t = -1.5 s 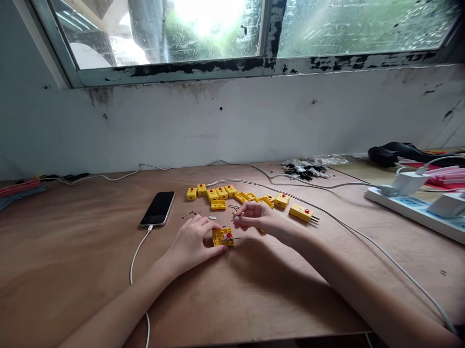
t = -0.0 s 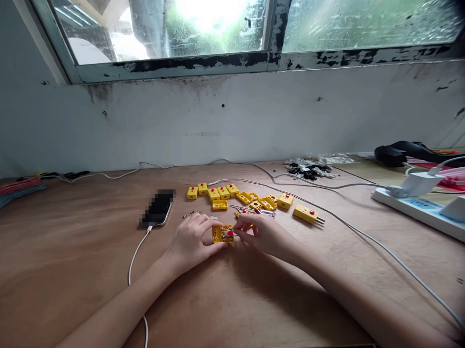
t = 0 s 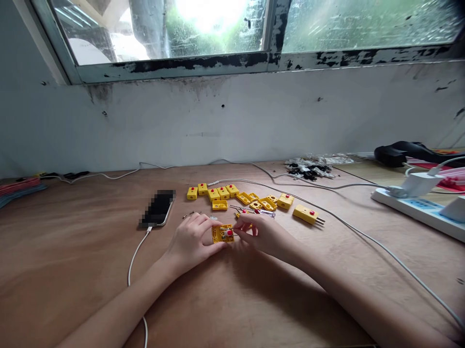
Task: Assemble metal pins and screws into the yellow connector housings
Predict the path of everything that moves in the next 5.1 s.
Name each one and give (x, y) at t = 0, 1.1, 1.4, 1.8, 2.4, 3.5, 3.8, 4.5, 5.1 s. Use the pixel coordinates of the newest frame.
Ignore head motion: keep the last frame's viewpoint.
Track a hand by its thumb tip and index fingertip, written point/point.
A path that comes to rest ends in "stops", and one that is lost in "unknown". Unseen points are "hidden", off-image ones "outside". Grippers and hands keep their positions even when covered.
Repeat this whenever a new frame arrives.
open yellow connector housing with red button: (223, 234) (222, 232) (223, 230) (224, 228) (223, 231) (227, 239) (227, 244) (224, 246) (224, 246)
left hand: (224, 242)/(221, 226) (224, 240)/(221, 223) (224, 238)/(222, 222) (225, 237)/(223, 221) (226, 238)/(223, 222) (230, 250)/(224, 232) (229, 253)/(223, 241) (187, 220)/(193, 218) (201, 221)/(203, 223)
right hand: (239, 231)/(237, 235) (238, 227)/(234, 230) (234, 227)/(235, 230) (234, 224)/(236, 227) (237, 223)/(238, 227) (237, 235)/(237, 238) (241, 237)/(238, 242) (245, 214)/(242, 216) (244, 216)/(240, 218)

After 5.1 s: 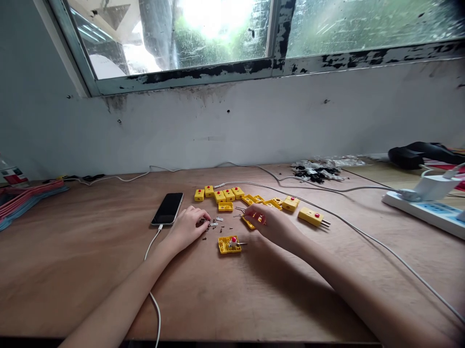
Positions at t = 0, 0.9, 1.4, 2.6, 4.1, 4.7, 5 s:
metal connector pin: hidden (224, 226) (231, 228) (234, 240) (240, 241) stops
left hand: (208, 221)/(210, 223) (222, 226)/(226, 226) (225, 230)/(229, 230) (223, 240)/(229, 242) (230, 247)/(239, 238) (235, 246)/(238, 241) (236, 246)/(239, 240)
right hand: (249, 217)/(245, 219) (243, 223)/(239, 228) (240, 228)/(239, 231) (243, 239)/(240, 242) (251, 242)/(248, 250) (245, 239)/(243, 243) (241, 238)/(243, 242)

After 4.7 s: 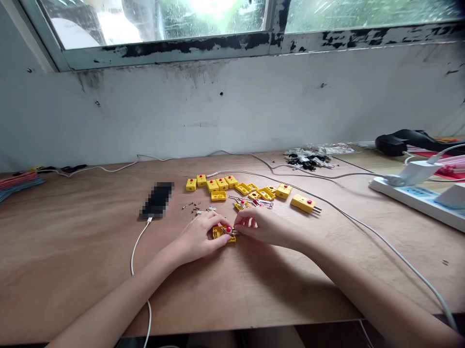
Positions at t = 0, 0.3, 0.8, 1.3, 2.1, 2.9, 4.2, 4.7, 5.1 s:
left hand: (228, 236)/(231, 230) (228, 236)/(231, 230) (228, 245)/(227, 227) (227, 244)/(222, 234) (228, 244)/(224, 233) (225, 241)/(223, 233) (223, 240)/(225, 234) (224, 240)/(225, 233) (225, 242)/(226, 221)
right hand: (238, 228)/(236, 232) (234, 227)/(236, 232) (233, 229)/(237, 233) (240, 228)/(237, 233) (241, 230)/(243, 240) (243, 230)/(239, 236) (243, 231)/(242, 238) (243, 230)/(245, 239) (242, 235)/(241, 231)

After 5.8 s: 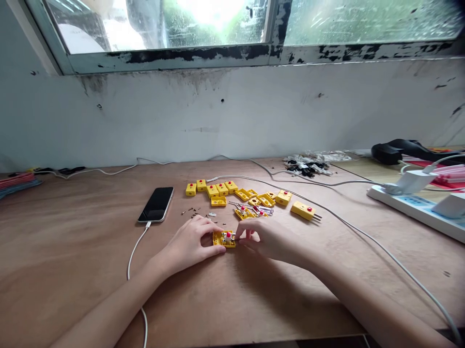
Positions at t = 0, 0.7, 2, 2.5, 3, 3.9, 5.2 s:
open yellow connector housing with red button: (225, 239) (224, 239) (223, 237) (225, 238) (227, 235) (233, 238) (226, 226)
small purple and red screwdriver: (262, 209) (262, 209) (262, 209) (262, 209) (262, 209) (262, 209) (254, 204)
metal connector pin: hidden hidden (235, 232) hidden hidden (241, 226) (219, 216)
left hand: (225, 249)/(225, 233) (223, 248)/(225, 239) (222, 247)/(223, 222) (211, 224)/(211, 207) (205, 223)/(205, 220) (220, 242)/(227, 239) (212, 225)/(214, 222)
right hand: (244, 239)/(238, 242) (243, 240)/(233, 241) (234, 242)/(229, 228) (230, 241)/(228, 236) (235, 245)/(230, 233) (263, 208)/(256, 204) (262, 206)/(265, 208)

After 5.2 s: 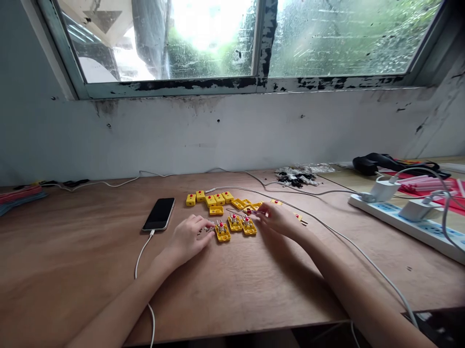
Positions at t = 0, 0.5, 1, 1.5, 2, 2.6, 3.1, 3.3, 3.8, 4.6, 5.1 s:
small purple and red screwdriver: (248, 212) (254, 196) (245, 210) (243, 213) (243, 212) (245, 211) (244, 210) (245, 211) (250, 205) (252, 204) (255, 201)
small white plastic insert: hidden hidden hidden hidden (208, 224) (225, 233) stops
left hand: (211, 230)/(213, 228) (192, 228)/(194, 224) (197, 230)/(199, 232) (208, 228)/(209, 229) (207, 224)/(209, 226) (224, 234)/(227, 231) (222, 236)/(228, 232) (223, 237)/(229, 230) (188, 212)/(186, 205) (179, 208)/(180, 194) (180, 220)/(183, 218)
right hand: (256, 213)/(259, 216) (262, 191)/(257, 192) (248, 199)/(248, 203) (247, 204)/(246, 205) (247, 202)/(246, 204) (247, 201)/(247, 203) (247, 203)/(246, 204) (247, 203)/(247, 204) (255, 196)/(253, 197) (256, 195)/(254, 196) (258, 195)/(259, 193)

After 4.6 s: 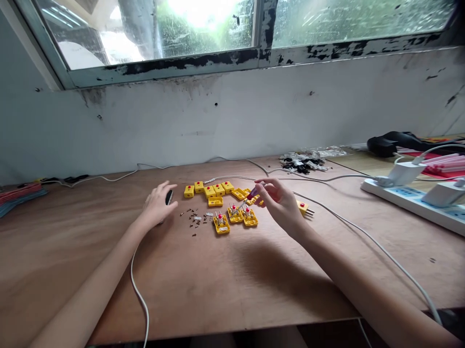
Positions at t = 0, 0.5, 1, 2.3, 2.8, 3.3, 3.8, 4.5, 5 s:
small purple and red screwdriver: (250, 196) (253, 192) (252, 193) (214, 198) (218, 203) stops
left hand: (176, 202)/(176, 187) (176, 214)/(180, 212) (190, 217)/(191, 217) (194, 229)/(195, 231) (194, 228)/(196, 229) (206, 223)/(207, 222) (201, 226)/(205, 222) (204, 228)/(205, 228) (206, 226)/(207, 226)
right hand: (255, 185)/(254, 186) (257, 186)/(259, 183) (257, 187)/(258, 183) (215, 191)/(215, 188) (218, 195)/(218, 192) (222, 194)/(220, 188) (221, 195)/(219, 190) (217, 198)/(216, 194) (221, 195)/(220, 190)

